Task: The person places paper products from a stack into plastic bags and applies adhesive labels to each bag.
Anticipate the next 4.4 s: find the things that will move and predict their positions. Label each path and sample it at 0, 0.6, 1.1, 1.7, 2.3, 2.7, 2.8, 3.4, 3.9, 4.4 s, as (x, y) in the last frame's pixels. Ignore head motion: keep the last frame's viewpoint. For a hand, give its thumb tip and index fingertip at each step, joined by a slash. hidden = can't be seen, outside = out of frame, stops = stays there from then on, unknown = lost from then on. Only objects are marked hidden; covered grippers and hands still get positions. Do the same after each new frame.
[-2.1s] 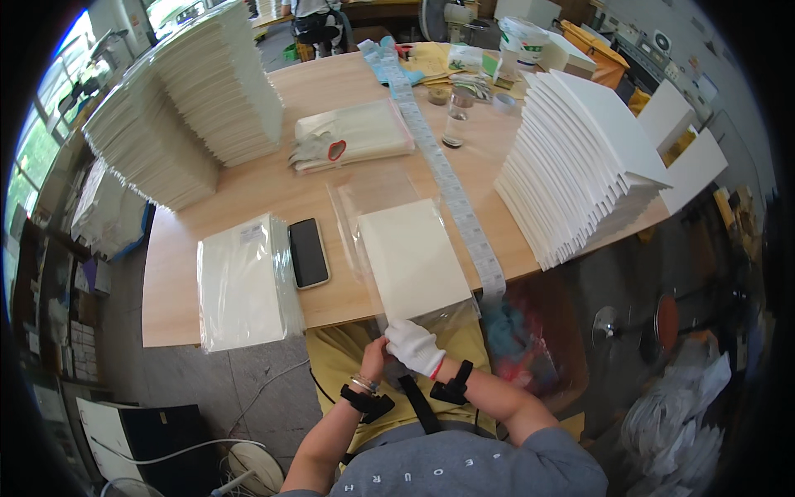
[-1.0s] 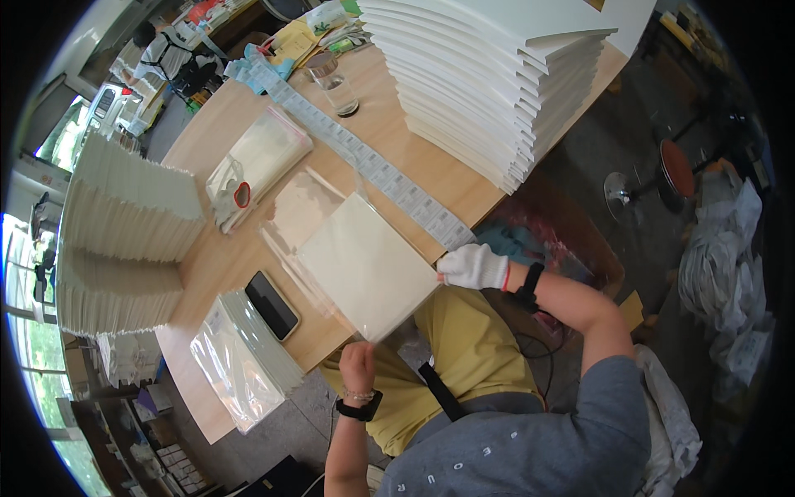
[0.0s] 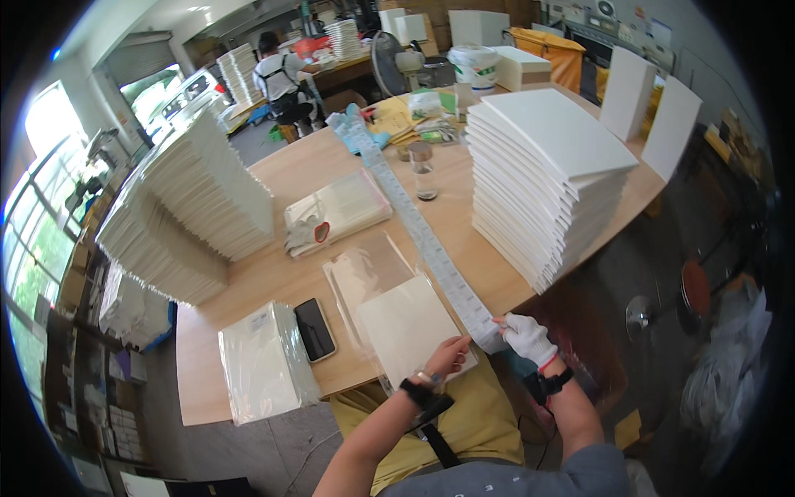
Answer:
white paper product in clear bag: (412, 331) (412, 331) (419, 342) (392, 333) (256, 363) stops
white paper product: (562, 132) (562, 132) (562, 132) (562, 132) (562, 132) (562, 132) (562, 132) (564, 126) (536, 191) (453, 347)
small white adhesive label: (494, 339) (452, 304) (417, 299) (400, 289) (260, 319) stops
left hand: (468, 340)/(465, 346) (469, 349)/(470, 346) (395, 397)/(390, 393) (375, 386)/(368, 362) (243, 405)/(235, 389) (226, 403)/(208, 393) (245, 402)/(230, 389) (361, 368)/(361, 356) (378, 333)/(376, 332) (365, 327)/(362, 322)
right hand: (503, 330)/(500, 326) (466, 296)/(464, 293) (422, 285)/(422, 282) (447, 359)/(442, 342) (289, 382)/(286, 372) (469, 291)/(457, 288) (579, 226)/(563, 221) (640, 145)/(636, 148) (629, 220)/(623, 199) (511, 342)/(504, 338)

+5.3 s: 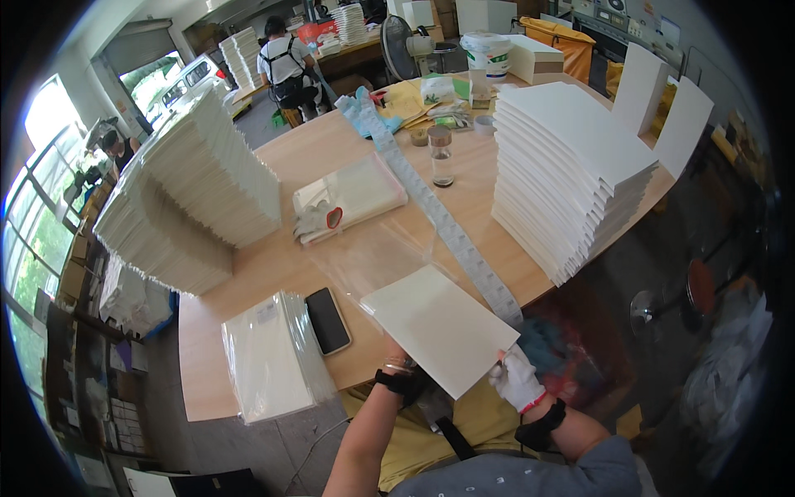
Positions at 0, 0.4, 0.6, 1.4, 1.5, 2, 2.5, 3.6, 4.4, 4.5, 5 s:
white paper product: (441, 328) (439, 337) (423, 307) (422, 309) (415, 314) (426, 307) (429, 316) (425, 323) stops
clear plastic bag: (378, 271) (405, 293) (419, 303) (421, 311) (414, 317) (428, 309) (430, 315) (425, 323) stops
small white adhesive label: hidden hidden hidden hidden hidden hidden hidden (509, 332) (425, 286) stops
left hand: (406, 321)/(412, 317) (447, 383)/(450, 378) (444, 375)/(447, 372) (404, 387)/(417, 385) (401, 388)/(418, 387) (400, 386)/(407, 373) (402, 385)/(399, 385) (496, 327)/(489, 337) (397, 392)/(395, 385) (393, 397)/(390, 391) (417, 383)/(409, 370)
right hand: (503, 354)/(500, 346) (482, 370)/(480, 364) (466, 345)/(465, 343) (428, 391)/(428, 386) (500, 335)/(500, 337) (501, 342)/(497, 333) (484, 344)/(488, 342) (525, 331)/(523, 324) (435, 274)/(431, 274) (433, 274)/(431, 274) (465, 300)/(472, 293)

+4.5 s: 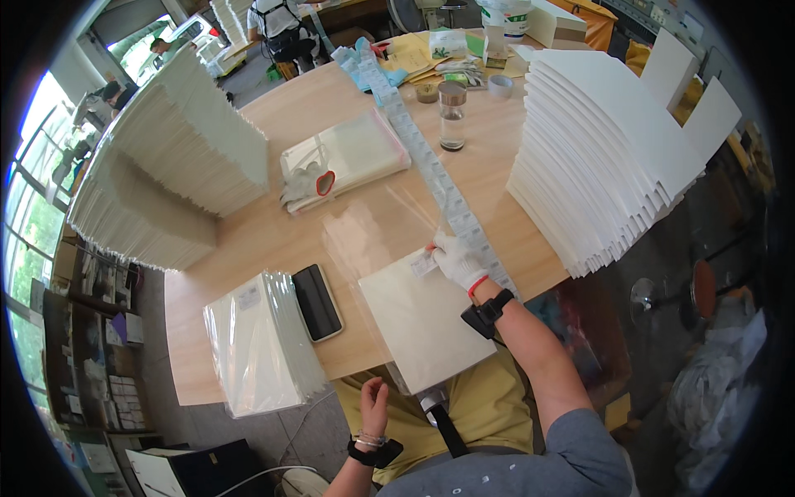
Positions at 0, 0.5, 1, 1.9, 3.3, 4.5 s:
white paper product: (426, 318) (425, 318) (253, 329) (250, 346) stops
white paper product: (616, 107) (616, 107) (616, 107) (616, 107) (479, 298) (444, 314)
clear plastic bag: (426, 318) (425, 318) (253, 329) (250, 346) stops
clear plastic bag: hidden hidden (393, 258) (393, 258) (383, 239) (428, 293)
small white adhesive label: (422, 265) (424, 265) (257, 256) (247, 296) stops
left hand: (387, 385)/(384, 378) (413, 375)/(405, 359) (244, 394)/(231, 368) (354, 371)/(355, 361) (385, 289)/(379, 287) (454, 374)/(455, 367)
right hand: (436, 251)/(433, 250) (471, 284)/(479, 276) (330, 353)/(315, 338) (695, 211)/(684, 204) (538, 319)/(531, 317) (479, 361)/(476, 359)

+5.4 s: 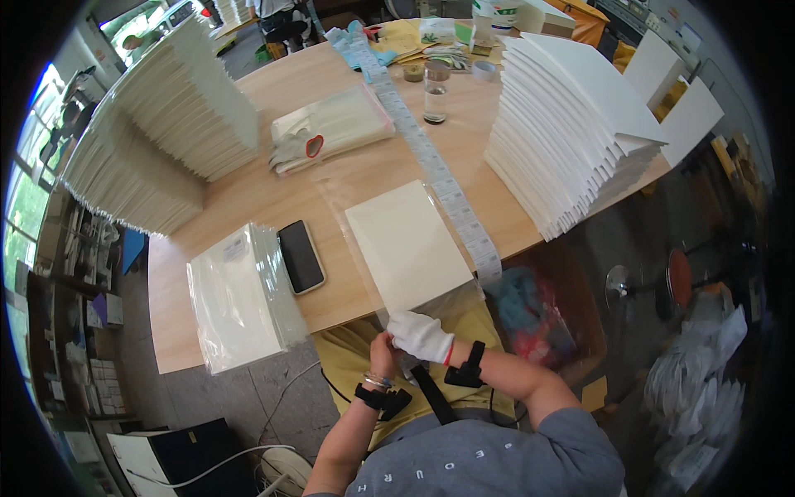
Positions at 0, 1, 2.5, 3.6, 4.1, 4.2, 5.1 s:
white paper product: (407, 246) (408, 258) (405, 269) (407, 272) (225, 304) stops
clear plastic bag: (407, 248) (411, 256) (405, 269) (407, 272) (225, 304) stops
small white adhesive label: hidden hidden (505, 276) (409, 222) (231, 249) stops
left hand: (385, 330)/(401, 328) (386, 336)/(385, 330) (489, 270)/(482, 281) (386, 326)/(375, 305) (205, 353)/(197, 333) (211, 354)/(204, 335) (374, 312)/(373, 297)
right hand: (399, 339)/(400, 334) (478, 295)/(478, 294) (515, 270)/(515, 260) (467, 285)/(470, 278) (268, 320)/(260, 307) (268, 323)/(262, 312) (662, 159)/(657, 152)

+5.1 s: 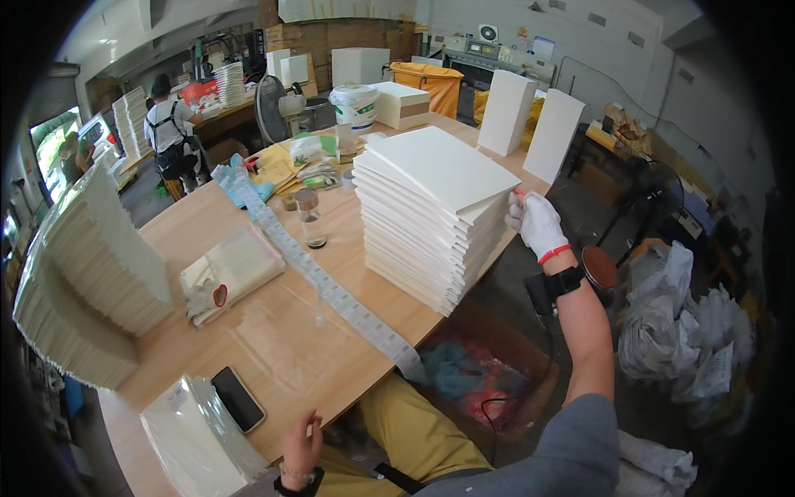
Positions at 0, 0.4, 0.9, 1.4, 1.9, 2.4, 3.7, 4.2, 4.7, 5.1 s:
white paper product: (445, 165) (444, 158) (401, 312) (360, 369) (357, 380) (324, 365) (322, 371) (328, 378) (334, 387) (328, 386)
clear plastic bag: (283, 345) (283, 345) (280, 338) (278, 333) (284, 339) (323, 366) (324, 374) (328, 378) (334, 387) (328, 386)
left hand: (317, 429)/(312, 416) (313, 382)/(310, 378) (290, 375)/(289, 377) (280, 374)/(282, 377) (343, 380)/(343, 376) (370, 420)/(375, 416) (324, 449)/(320, 437) (338, 449)/(333, 446) (322, 445)/(331, 448) (378, 398)/(379, 395)
right hand: (525, 196)/(519, 193) (507, 158)/(503, 166) (492, 292)/(479, 274) (420, 361)/(413, 357) (423, 383)/(416, 376) (381, 392)/(377, 390) (459, 369)/(453, 362) (400, 387)/(400, 386) (402, 380)/(404, 375) (422, 365)/(421, 362)

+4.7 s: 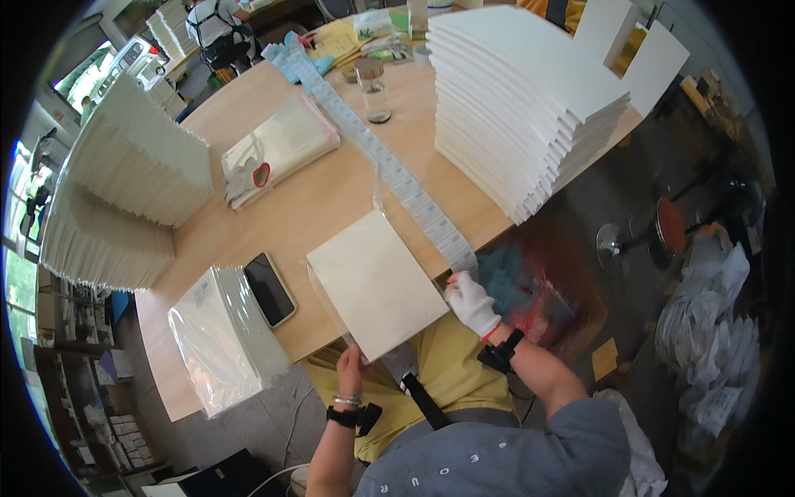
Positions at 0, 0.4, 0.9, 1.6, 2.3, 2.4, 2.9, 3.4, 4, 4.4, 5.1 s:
white paper product: (376, 285) (368, 284) (368, 284) (368, 284) (305, 301) (244, 308) (201, 349) (215, 346) (215, 346) (201, 324) (200, 350)
clear plastic bag: (376, 285) (368, 284) (368, 284) (368, 284) (305, 301) (244, 308) (201, 349) (215, 346) (215, 346) (201, 324) (200, 350)
small white adhesive label: hidden (465, 284) (470, 293) (362, 234) (286, 239) (229, 239) (191, 299) (189, 281) (188, 260) (178, 280) (184, 301)
long strip of labels: (386, 164) (374, 153) (374, 157) (370, 145) stops
left hand: (352, 345)/(360, 348) (422, 305)/(423, 301) (460, 267)/(452, 284) (357, 356)/(352, 350) (303, 373)/(284, 345) (248, 388)/(228, 363) (199, 394)/(182, 384) (254, 213)/(256, 208) (197, 277)/(196, 271) (201, 399)/(193, 390) (206, 398)/(201, 391)
right hand: (453, 287)/(456, 281) (478, 275)/(478, 271) (494, 286)/(494, 280) (372, 224)/(372, 219) (379, 306)/(368, 289) (321, 316)/(304, 299) (246, 343)/(241, 331) (359, 199)/(362, 201) (346, 203)/(348, 203) (259, 309)/(260, 298) (271, 374)/(261, 343)

